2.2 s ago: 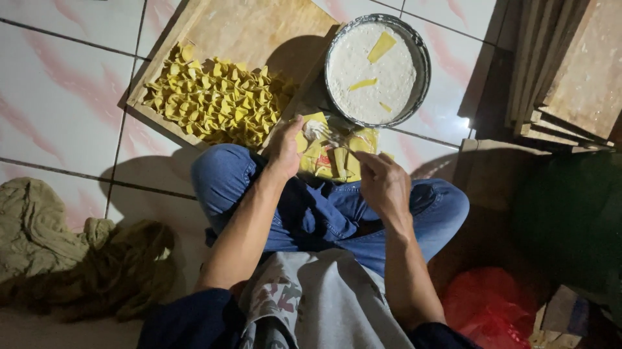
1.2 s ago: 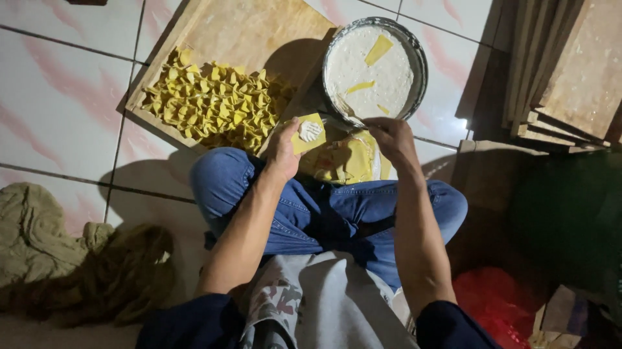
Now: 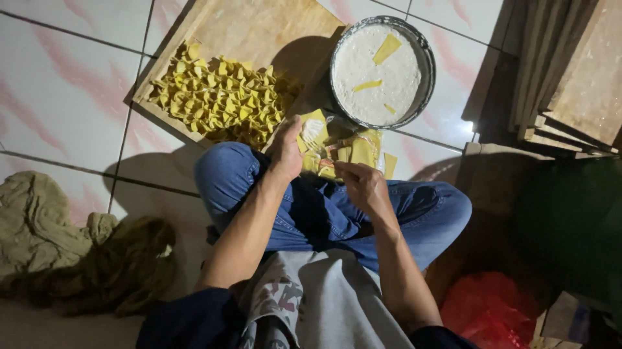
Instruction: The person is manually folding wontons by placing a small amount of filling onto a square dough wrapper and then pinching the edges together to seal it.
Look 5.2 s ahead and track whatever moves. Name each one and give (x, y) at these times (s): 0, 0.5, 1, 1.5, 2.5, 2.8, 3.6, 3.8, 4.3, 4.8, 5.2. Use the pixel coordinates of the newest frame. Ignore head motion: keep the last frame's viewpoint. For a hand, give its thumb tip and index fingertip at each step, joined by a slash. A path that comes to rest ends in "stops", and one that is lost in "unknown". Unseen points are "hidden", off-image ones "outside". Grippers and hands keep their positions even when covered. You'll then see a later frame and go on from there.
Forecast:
metal fork: (326, 157) (336, 153) (343, 149) (346, 156) (378, 142) (354, 151) (358, 164) (383, 160) (382, 150) (434, 173) (456, 205)
yellow wonton wrapper: (311, 129) (315, 132) (317, 129) (313, 132) (330, 163) (321, 131) (317, 129) (324, 142) (336, 163) (353, 166) (368, 185)
left hand: (306, 114)/(309, 113) (301, 116)/(306, 119) (309, 112)/(310, 116) (299, 114)/(305, 118) (329, 149)/(335, 160) (310, 114)/(315, 120) (301, 113)/(310, 112) (311, 125)/(321, 128) (338, 144)/(338, 144) (342, 197)/(341, 159) (349, 196)/(351, 181)
right hand: (343, 170)/(335, 163) (356, 170)/(346, 165) (363, 165)/(353, 157) (366, 170)/(356, 164) (401, 145)/(395, 147) (362, 172)/(355, 157) (367, 185)/(366, 182) (359, 179)/(367, 162) (348, 167)/(350, 158) (375, 177)/(391, 157) (390, 191)/(393, 185)

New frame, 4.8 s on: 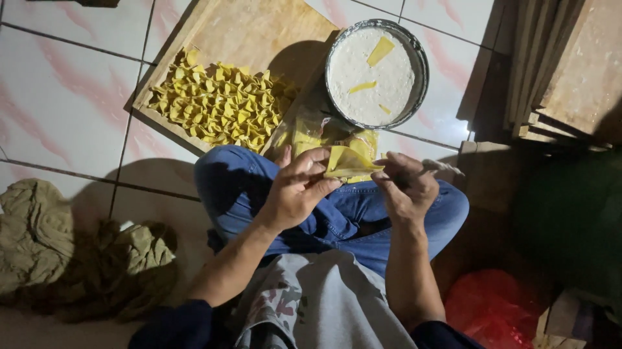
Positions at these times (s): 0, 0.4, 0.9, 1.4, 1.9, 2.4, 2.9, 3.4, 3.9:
metal fork: (430, 169) (452, 199) (429, 181) (410, 166) (377, 148) (366, 150) (375, 168) stops
yellow wonton wrapper: (350, 163) (365, 181) (368, 180) (355, 182) (340, 180) (254, 91) (206, 63) stops
left hand: (339, 192)/(338, 156) (346, 192)/(348, 176) (356, 185)/(359, 177) (353, 176)/(355, 176) (332, 175)/(347, 159) (253, 102)/(257, 95) (200, 65)/(210, 66) (196, 62)/(206, 61) (203, 75)/(213, 73)
right hand: (372, 174)/(387, 154) (387, 187)/(390, 182) (380, 186)/(380, 179) (360, 180)/(368, 171) (345, 177)/(360, 165) (353, 176)/(360, 163) (371, 186)/(375, 176) stops

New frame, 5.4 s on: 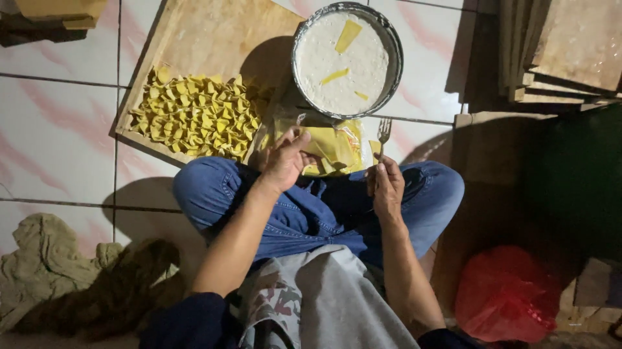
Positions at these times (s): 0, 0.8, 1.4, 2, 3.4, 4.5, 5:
metal fork: (382, 144) (353, 123) (346, 109) (321, 88) (334, 105) (323, 144) (312, 140)
yellow wonton wrapper: (321, 143) (327, 155) (302, 142) (284, 132) (276, 129) (278, 123) (285, 137)
left hand: (307, 131)/(307, 132) (322, 161)/(319, 149) (308, 142)/(308, 139) (283, 121)/(283, 138) (266, 113)/(270, 126) (251, 113)/(264, 111) (279, 116)/(282, 124)
right hand: (380, 165)/(377, 155) (336, 154)/(339, 158) (355, 140)/(351, 127) (342, 110)/(327, 97) (348, 115)/(340, 110) (335, 159)/(329, 156) (340, 151)/(331, 145)

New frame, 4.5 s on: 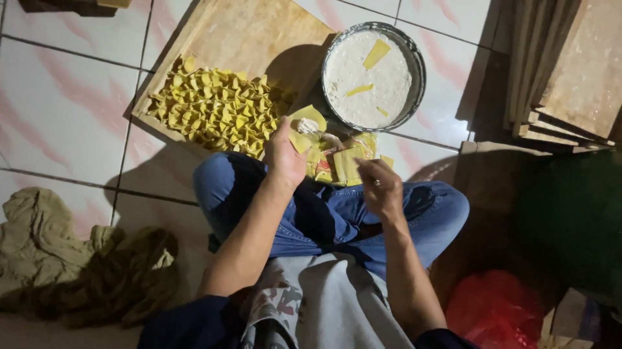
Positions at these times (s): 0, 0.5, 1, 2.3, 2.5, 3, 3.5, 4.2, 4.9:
metal fork: (348, 153) (341, 148) (326, 161) (351, 111) (328, 138) (334, 151) (329, 159) (321, 165) (334, 172)
yellow wonton wrapper: (306, 128) (314, 142) (312, 133) (300, 133) (300, 129) (301, 129) (308, 137) stops
left hand: (283, 115)/(293, 114) (313, 121)/(312, 130) (297, 117)/(302, 120) (287, 120)/(293, 122) (282, 116)/(293, 116) (285, 117)/(293, 119) (287, 126)/(295, 123) (295, 130)/(301, 123) (294, 130)/(300, 127)
right hand: (358, 170)/(353, 166) (367, 162)/(359, 156) (346, 177)/(337, 167) (364, 132)/(357, 119) (358, 160)/(345, 146) (360, 171)/(348, 158) (363, 182)/(349, 170) (340, 185)/(331, 171) (362, 189)/(351, 178)

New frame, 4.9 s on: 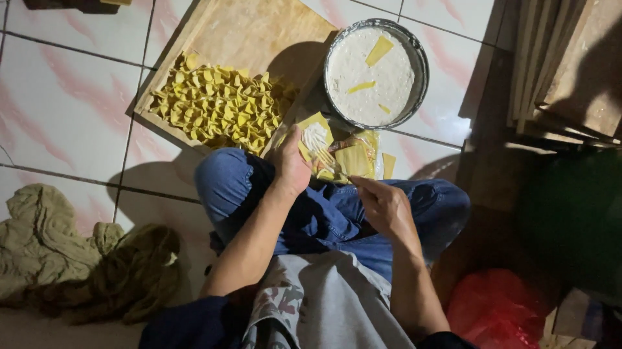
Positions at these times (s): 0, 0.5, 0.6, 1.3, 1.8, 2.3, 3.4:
metal fork: (335, 169) (357, 170) (355, 162) (352, 159) (387, 128) (364, 161) (403, 161)
yellow wonton wrapper: (314, 136) (316, 143) (319, 149) (325, 165) (313, 159) (330, 157) (345, 154)
left hand: (295, 127)/(301, 124) (312, 120)/(317, 128) (311, 130)/(316, 137) (319, 145)/(305, 140) (314, 140)/(319, 141) (328, 135)/(330, 139) (335, 169)/(330, 149)
right hand: (363, 186)/(352, 175) (375, 184)/(367, 178) (383, 175)/(376, 168) (374, 155)/(368, 159) (411, 149)/(407, 147) (350, 164)/(354, 169) (366, 169)/(373, 160)

